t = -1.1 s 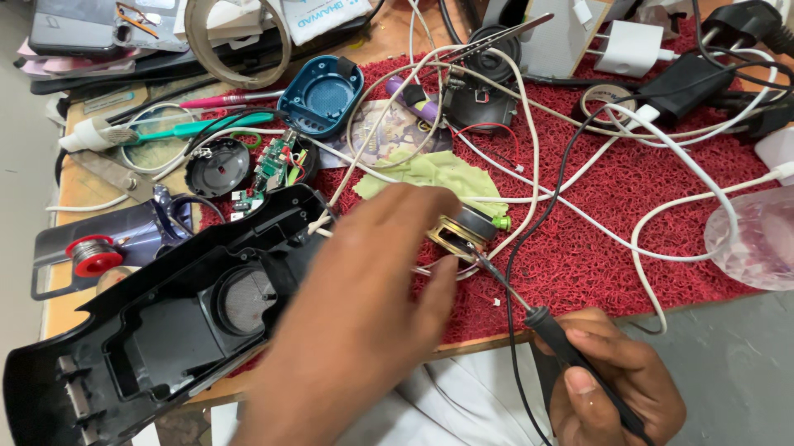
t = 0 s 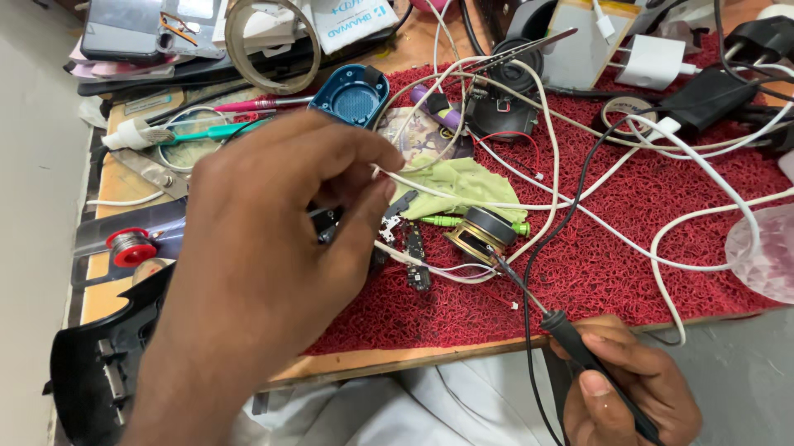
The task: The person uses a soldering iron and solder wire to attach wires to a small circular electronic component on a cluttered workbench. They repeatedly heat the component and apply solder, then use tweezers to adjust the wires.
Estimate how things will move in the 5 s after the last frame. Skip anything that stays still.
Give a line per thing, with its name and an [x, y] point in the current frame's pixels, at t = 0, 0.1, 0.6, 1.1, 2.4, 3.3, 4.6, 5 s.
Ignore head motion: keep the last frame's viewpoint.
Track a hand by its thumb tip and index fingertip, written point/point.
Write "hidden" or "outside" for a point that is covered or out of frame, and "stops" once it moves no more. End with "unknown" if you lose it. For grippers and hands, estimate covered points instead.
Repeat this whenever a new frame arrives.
metal tweezers: [522, 50] [522, 50] [522, 50] [522, 50] [522, 50] [522, 50] [353, 238] [373, 266]
small flat black phone part: [401, 203] [401, 203] [424, 182] [442, 165] [427, 225] hidden [405, 139] [405, 139]
left hand: [382, 195]/[386, 170] [394, 186]/[404, 160] [402, 203]/[401, 199] [432, 188]/[430, 168] [442, 241]/[439, 227] [411, 102]/[402, 87] [406, 259]/[403, 220] [417, 282]/[412, 260]

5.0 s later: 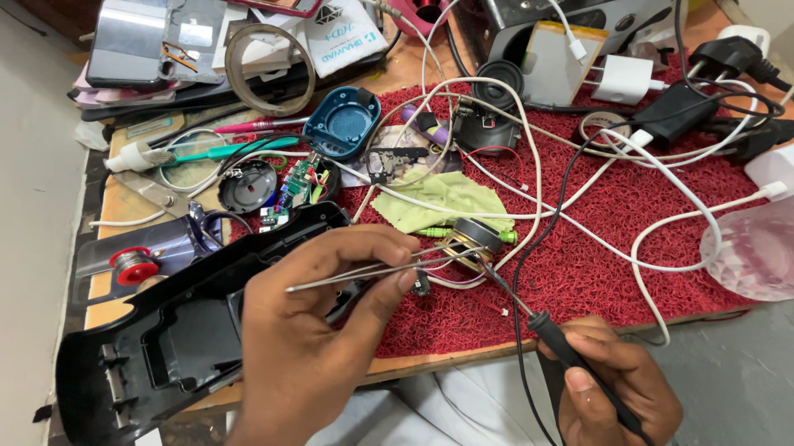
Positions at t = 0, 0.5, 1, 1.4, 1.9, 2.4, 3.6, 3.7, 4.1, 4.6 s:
metal tweezers: [370, 270] [380, 270] [382, 262] [453, 248] [537, 253] [515, 255] [537, 277] stops
left hand: [409, 281]/[404, 261] [412, 280]/[413, 261] [416, 271]/[415, 245] [454, 268]/[474, 180] [479, 285]/[548, 213] [473, 278]/[531, 227] [493, 292]/[549, 241] [495, 290]/[552, 238] [492, 292]/[551, 241] [499, 281]/[555, 235]

